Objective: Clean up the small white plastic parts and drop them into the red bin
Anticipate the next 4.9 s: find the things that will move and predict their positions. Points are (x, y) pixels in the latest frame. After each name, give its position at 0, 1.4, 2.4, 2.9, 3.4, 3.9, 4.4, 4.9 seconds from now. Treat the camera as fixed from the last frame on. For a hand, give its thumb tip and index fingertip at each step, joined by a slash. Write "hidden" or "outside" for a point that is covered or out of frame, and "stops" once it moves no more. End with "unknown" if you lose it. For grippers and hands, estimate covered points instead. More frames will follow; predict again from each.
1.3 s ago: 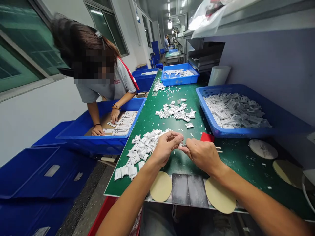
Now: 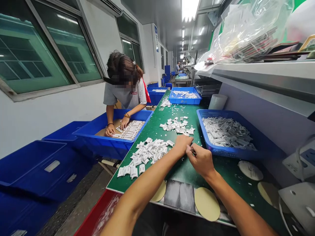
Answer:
small white plastic part: hidden (181, 145) (178, 150) (178, 151) (178, 151) (180, 149) (178, 152) (181, 152)
left hand: (193, 143)/(193, 142) (179, 144)/(182, 140) (179, 147)/(181, 145) (179, 147)/(181, 146) (179, 147)/(180, 146) (180, 146)/(182, 143) (180, 145)/(184, 145) (181, 147)/(184, 147)
right hand: (189, 148)/(192, 155) (183, 151)/(183, 149) (177, 156)/(185, 155) (177, 157)/(186, 156) (177, 156)/(186, 158) (182, 150)/(183, 156) (177, 156)/(181, 155) (177, 156)/(185, 157)

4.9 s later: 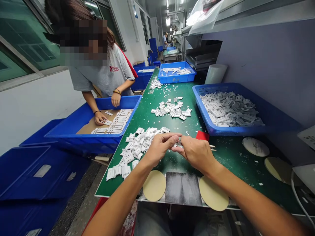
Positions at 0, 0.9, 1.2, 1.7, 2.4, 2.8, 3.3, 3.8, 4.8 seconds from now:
thin wooden-handled trimming knife: (195, 146) (194, 147) (192, 148) (191, 147) (191, 147) (193, 140) (195, 143) stops
small white plastic part: hidden hidden hidden hidden (172, 125) (175, 135) (177, 136) (178, 137) (179, 136)
left hand: (178, 138)/(182, 135) (156, 125)/(157, 123) (168, 165)/(167, 165) (166, 112)/(167, 106) (173, 124)/(173, 118) (176, 130)/(174, 127) (180, 133)/(178, 130) (181, 133)/(179, 131) (178, 131)/(178, 127)
right hand: (174, 148)/(184, 146) (176, 146)/(186, 148) (176, 146)/(184, 149) (176, 145)/(186, 149) (179, 143)/(186, 149) (179, 140)/(182, 133) (178, 144)/(186, 144) (178, 144)/(187, 142) (184, 137)/(186, 145)

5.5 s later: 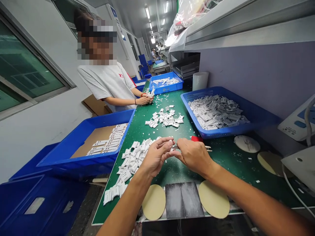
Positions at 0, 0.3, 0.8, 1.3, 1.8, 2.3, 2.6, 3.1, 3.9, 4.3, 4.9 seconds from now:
thin wooden-handled trimming knife: (191, 147) (192, 149) (189, 151) (190, 147) (188, 147) (183, 159) (184, 150) (188, 151) (187, 152) (183, 153) (188, 152)
small white plastic part: (172, 146) (172, 147) (170, 141) (164, 153) (158, 166) stops
small white plastic part: hidden hidden hidden hidden hidden (151, 137) (161, 147) (167, 148) (167, 148) (169, 146) (168, 151)
left hand: (172, 143)/(172, 141) (172, 143)/(173, 141) (168, 139)/(171, 134) (155, 134)/(157, 132) (178, 126)/(179, 125) (155, 131)/(155, 127) (162, 139)/(166, 135) (169, 146)/(170, 142) (169, 145)/(169, 142) (166, 143)/(168, 139) (170, 146)/(170, 145)
right hand: (171, 153)/(179, 149) (172, 152)/(181, 149) (173, 156)/(181, 153) (173, 148)/(182, 149) (174, 149)/(181, 151) (169, 161)/(168, 158) (170, 155)/(173, 150) (169, 156)/(179, 153) (169, 156)/(177, 155) (171, 151)/(173, 155) (169, 157)/(179, 154)

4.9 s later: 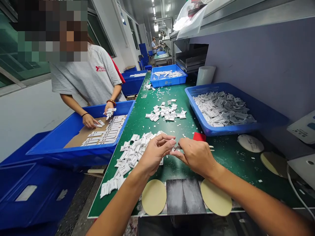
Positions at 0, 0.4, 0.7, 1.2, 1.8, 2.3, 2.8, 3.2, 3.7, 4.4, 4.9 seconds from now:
small white plastic part: (172, 147) (171, 148) (171, 148) (147, 136) hidden hidden hidden hidden hidden hidden hidden
small white plastic part: hidden hidden hidden hidden hidden hidden (154, 112) (171, 139) (169, 144) stops
left hand: (175, 141)/(174, 140) (175, 142)/(174, 141) (175, 141)/(174, 141) (157, 130)/(156, 126) (155, 133)/(154, 129) (159, 120)/(156, 116) (159, 118)/(159, 116) (172, 140)/(170, 133) (172, 142)/(171, 138) stops
right hand: (172, 153)/(182, 149) (172, 152)/(184, 151) (172, 152)/(184, 151) (174, 149)/(184, 151) (176, 144)/(182, 142) (178, 144)/(186, 151) (179, 143)/(179, 128) (175, 145)/(178, 145) (173, 151)/(179, 150) (172, 153)/(182, 149) (172, 152)/(182, 151)

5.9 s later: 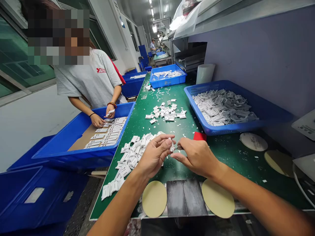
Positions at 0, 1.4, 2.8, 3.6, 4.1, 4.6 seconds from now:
thin wooden-handled trimming knife: (190, 148) (196, 149) (206, 145) (193, 143) (188, 148) (193, 149)
small white plastic part: hidden hidden hidden (157, 136) (168, 146) (171, 147)
right hand: (173, 156)/(179, 150) (173, 153)/(185, 151) (175, 150)/(178, 130) (178, 142)/(180, 139) (172, 156)/(179, 151) (171, 156)/(183, 151)

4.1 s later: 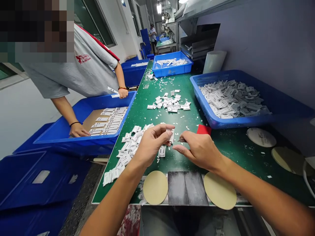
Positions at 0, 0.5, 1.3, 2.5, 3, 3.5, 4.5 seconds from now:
thin wooden-handled trimming knife: (192, 140) (198, 141) (199, 142) (199, 141) (200, 143) (195, 143) (201, 154)
small white plastic part: (171, 136) (174, 138) (173, 137) (176, 140) (175, 142) hidden hidden
left hand: (173, 131)/(175, 128) (176, 134)/(177, 131) (176, 134)/(176, 130) (177, 134)/(175, 136) (177, 134)/(176, 136) (163, 127)/(160, 127) (156, 122)/(154, 112)
right hand: (175, 147)/(182, 142) (174, 147)/(187, 143) (174, 146)/(187, 145) (174, 148)/(186, 143) (174, 148)/(188, 146) (173, 145)/(185, 146) (182, 133)/(178, 133)

